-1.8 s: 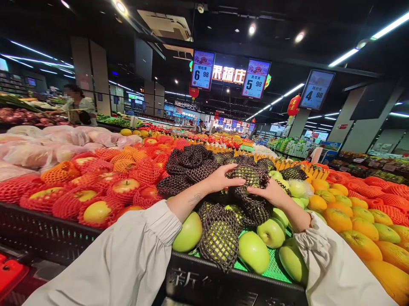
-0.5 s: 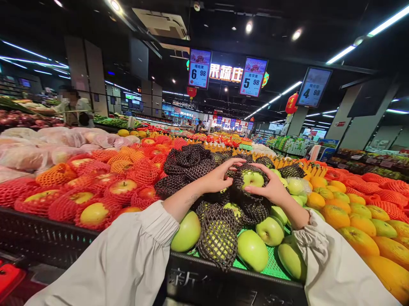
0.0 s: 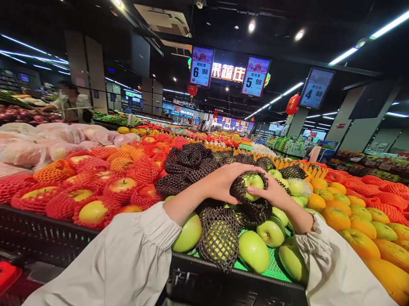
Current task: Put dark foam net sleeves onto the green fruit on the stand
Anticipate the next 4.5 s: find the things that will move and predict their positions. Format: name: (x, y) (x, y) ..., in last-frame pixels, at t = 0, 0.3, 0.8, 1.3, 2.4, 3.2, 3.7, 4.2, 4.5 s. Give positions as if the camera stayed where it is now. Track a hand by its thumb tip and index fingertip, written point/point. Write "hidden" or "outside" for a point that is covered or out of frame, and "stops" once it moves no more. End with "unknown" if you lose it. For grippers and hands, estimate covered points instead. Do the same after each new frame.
green apple: (251, 185) (248, 182) (257, 182) (310, 170) (281, 169) stops
dark foam net sleeve: (245, 187) (242, 183) (252, 183) (306, 169) (280, 169) stops
green apple in clear wrap: (297, 187) (297, 187) (297, 187) hidden hidden (294, 186) (293, 184) (297, 185) (305, 169)
dark foam net sleeve: hidden hidden hidden hidden hidden (208, 161) (239, 173) (231, 172) (238, 177)
left hand: (241, 203)/(261, 170) (240, 199)/(251, 167) (245, 200)/(255, 165) (221, 163)/(219, 157) (215, 157)/(213, 159) (206, 163)/(204, 164) (224, 162)/(223, 156) (213, 160)/(217, 159) (226, 172)/(229, 164)
right hand: (245, 189)/(246, 170) (256, 182)/(249, 160) (245, 197)/(249, 163) (295, 166)/(319, 170) (276, 173)/(284, 171) (291, 186)/(305, 185) (285, 193)/(300, 183) (282, 184)/(302, 182) (293, 176)/(314, 162)

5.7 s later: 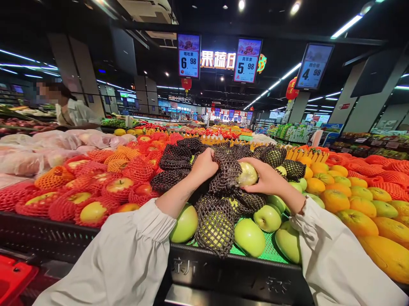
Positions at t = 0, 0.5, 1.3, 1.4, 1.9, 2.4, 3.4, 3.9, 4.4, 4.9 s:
green apple in clear wrap: (246, 174) (247, 172) (244, 170) (242, 172) (248, 168) (235, 165) (228, 162) (224, 163) (226, 168) (227, 154)
dark foam net sleeve: (226, 173) (231, 171) (249, 188) (250, 191) (243, 174) (245, 177) (240, 169) (239, 176) (245, 161) (244, 168)
left hand: (213, 164)/(214, 160) (222, 166)/(223, 164) (240, 198)/(253, 178) (241, 202)/(254, 181) (243, 172)/(236, 158) (245, 179)/(240, 157) (242, 161)/(238, 155) (243, 164)/(240, 160) (228, 152)/(230, 160) (222, 146)/(228, 143)
right hand: (243, 186)/(238, 163) (240, 184)/(239, 159) (243, 177)/(237, 159) (243, 176)/(235, 156) (246, 176)/(244, 149) (239, 184)/(232, 159) (255, 163)/(253, 170) (249, 162)/(255, 176) (254, 164)/(252, 174) (243, 178)/(241, 172)

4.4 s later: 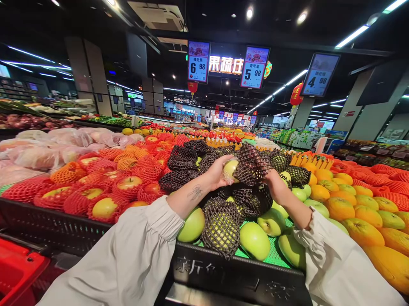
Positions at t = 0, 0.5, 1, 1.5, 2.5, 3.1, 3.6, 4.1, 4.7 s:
green apple in clear wrap: (232, 171) (234, 157) (242, 173) (248, 170) (255, 174) (260, 168) (251, 181) (255, 172) (252, 173)
dark foam net sleeve: (252, 165) (250, 171) (253, 173) (244, 166) (249, 172) (255, 164) (245, 176) (247, 173) (248, 173)
left hand: (235, 156)/(237, 163) (230, 149)/(235, 147) (251, 168)/(250, 158) (245, 173)/(244, 161) (252, 176)/(243, 161) (254, 174)/(242, 172) (248, 164)/(237, 153) (253, 194)/(256, 160) (251, 192)/(253, 160)
right hand: (261, 169)/(258, 179) (249, 182)/(247, 176) (246, 184)/(243, 166) (246, 180)/(246, 166) (248, 183)/(248, 159) (250, 177)/(260, 149) (245, 192)/(244, 161) (250, 178)/(252, 165) (242, 185)/(253, 160)

